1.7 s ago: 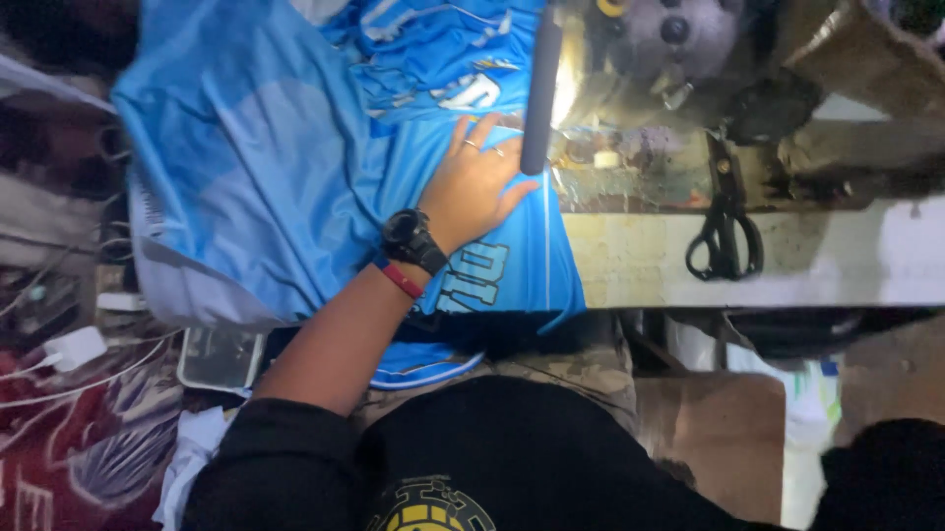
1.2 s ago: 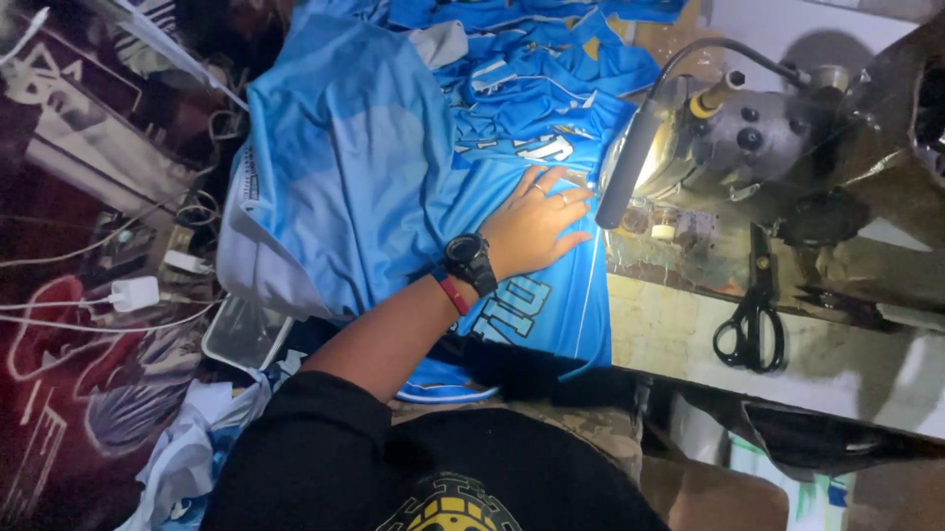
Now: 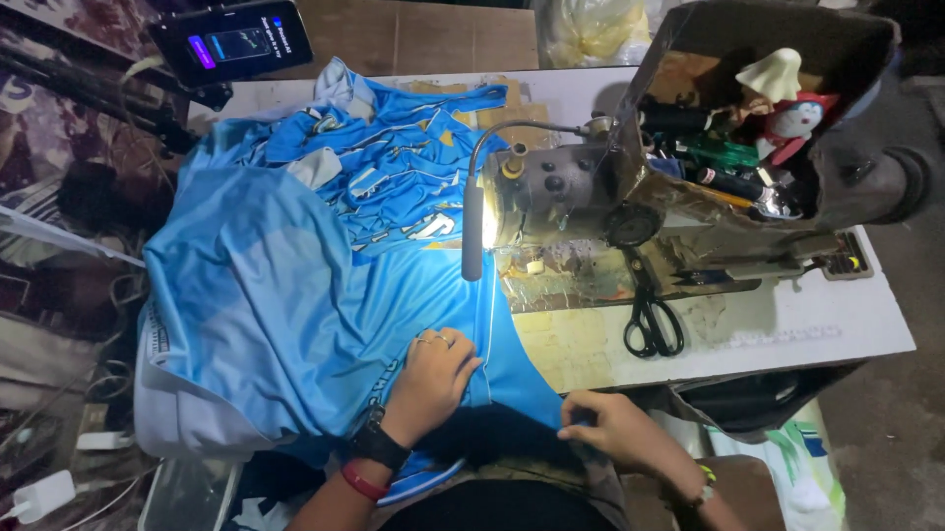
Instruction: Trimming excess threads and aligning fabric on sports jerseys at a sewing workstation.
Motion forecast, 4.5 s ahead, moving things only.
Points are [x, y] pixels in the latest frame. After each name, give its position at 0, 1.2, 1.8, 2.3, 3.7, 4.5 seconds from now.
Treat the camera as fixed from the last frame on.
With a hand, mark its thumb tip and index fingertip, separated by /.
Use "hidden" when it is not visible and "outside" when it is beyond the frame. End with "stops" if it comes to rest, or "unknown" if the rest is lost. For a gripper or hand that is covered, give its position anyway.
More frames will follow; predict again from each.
right hand: [560, 434]/[566, 431] [518, 345]/[514, 320] stops

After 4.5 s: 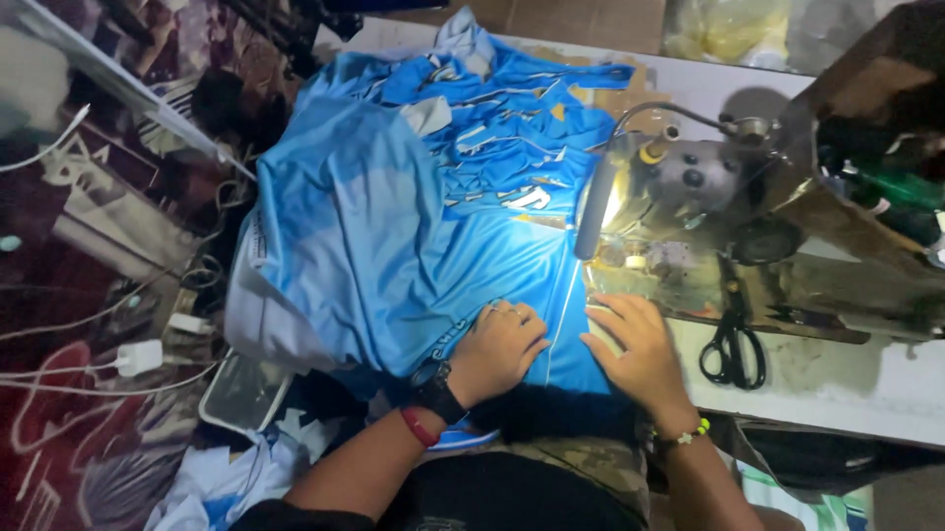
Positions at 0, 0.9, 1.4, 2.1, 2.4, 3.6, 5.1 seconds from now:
blue basketball jersey: [428, 265] [423, 266] [422, 271] [427, 287] [428, 288] [435, 274] [449, 275]
blue trim strip with white edge: [555, 324] [553, 326] [566, 360] [574, 318] [577, 324] [572, 331] [570, 328]
left hand: [551, 338]/[537, 337] [549, 338]/[535, 337] [584, 428]/[591, 437] [568, 416]/[573, 388] [574, 314]/[569, 298] [561, 326]/[561, 304] unknown
right hand: [581, 336]/[587, 311] [579, 337]/[585, 314] [603, 318]/[608, 305] [583, 351]/[568, 345] [586, 358]/[570, 351] [579, 367]/[568, 354] [580, 295]/[567, 278]

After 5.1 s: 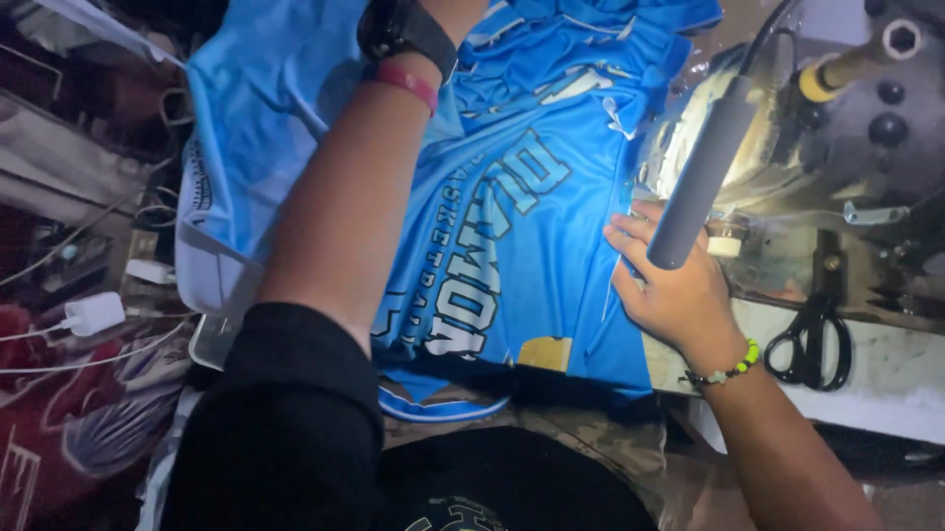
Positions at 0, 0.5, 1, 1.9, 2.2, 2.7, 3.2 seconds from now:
blue basketball jersey: [450, 229] [451, 226] [441, 223] [410, 223] [414, 214] [424, 217] [405, 242]
blue trim strip with white edge: [602, 302] [603, 298] [595, 308] [592, 295] [588, 298] [601, 270] [630, 386]
right hand: [620, 261]/[605, 237] [617, 268]/[603, 243] [619, 269]/[601, 238] [602, 360]/[611, 295] [607, 390]/[601, 330] [612, 389]/[606, 349] [631, 329]/[633, 303]

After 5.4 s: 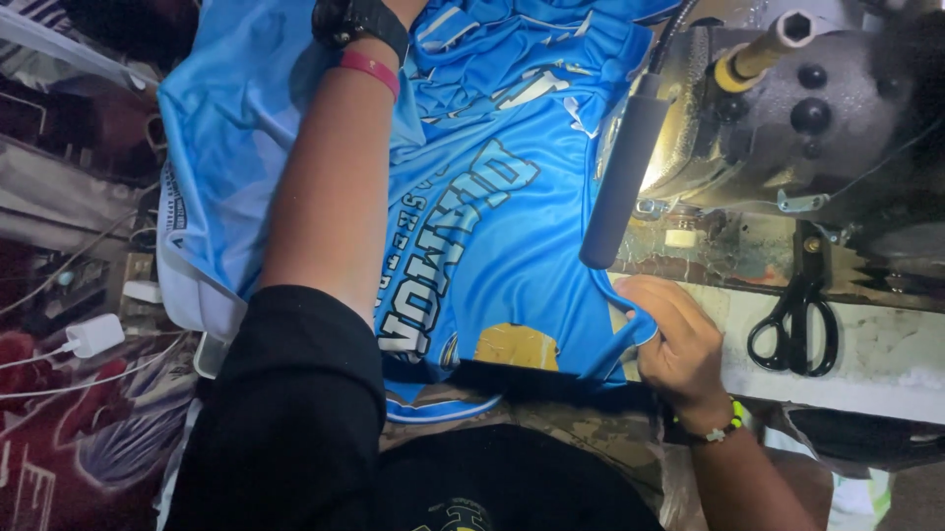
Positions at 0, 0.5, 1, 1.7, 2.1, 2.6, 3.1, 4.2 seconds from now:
blue basketball jersey: hidden [402, 209] [390, 247] [396, 241] [402, 233] [392, 235] [385, 240] [388, 189]
blue trim strip with white edge: [638, 317] [643, 314] [734, 267] [590, 291] [591, 300] [588, 298] [588, 296] [568, 306]
right hand: [629, 308]/[618, 295] [632, 305]/[623, 284] [724, 257]/[708, 240] [581, 328]/[571, 317] [605, 350]/[598, 343] [603, 360]/[590, 339] [601, 359]/[591, 338] [586, 285]/[578, 263]

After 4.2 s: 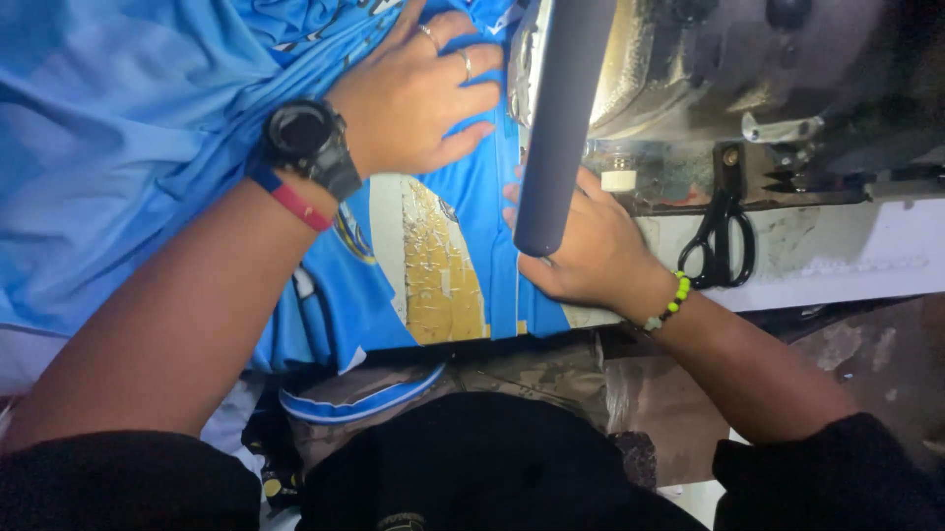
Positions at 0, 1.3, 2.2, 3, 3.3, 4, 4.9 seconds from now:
blue basketball jersey: [251, 162] [192, 148] [178, 182] [190, 163] [185, 177] [185, 165] [194, 180]
left hand: [490, 116]/[483, 92] outside [401, 150]/[406, 181] [305, 359]/[297, 369] [330, 323]/[317, 308] [337, 306]/[326, 296] [351, 325]/[339, 323]
right hand: [521, 239]/[508, 214] [515, 227]/[498, 201] [519, 232]/[502, 196] [520, 226]/[503, 192] [516, 224]/[501, 194] [515, 220]/[503, 193] [517, 215]/[506, 191]

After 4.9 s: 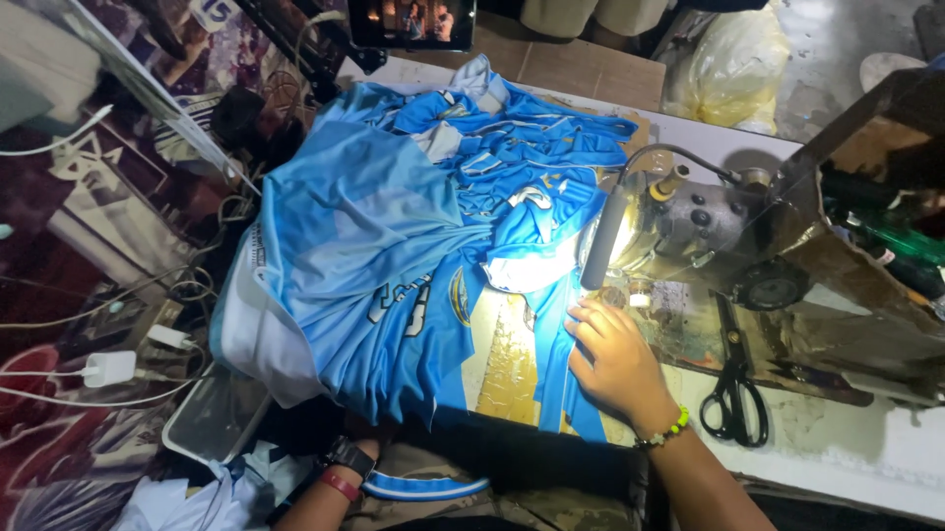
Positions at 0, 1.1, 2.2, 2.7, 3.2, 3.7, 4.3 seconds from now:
blue basketball jersey: [391, 273] [388, 252] [392, 287] [398, 285] [410, 291] [403, 283] [400, 282]
blue trim strip with white edge: [557, 369] [557, 373] [553, 343] [552, 364] [618, 375] [624, 372] [565, 348]
left hand: [403, 445]/[392, 442] [446, 326]/[437, 317] [543, 361]/[533, 344] [534, 386]/[527, 372] [598, 425]/[592, 421] [573, 422]/[581, 377] [560, 422]/[551, 415]
right hand: [572, 346]/[567, 329] [572, 350]/[565, 329] [557, 424]/[557, 375] [557, 426]/[558, 379] [612, 354]/[609, 335] [608, 349]/[613, 342] [562, 385]/[550, 373]

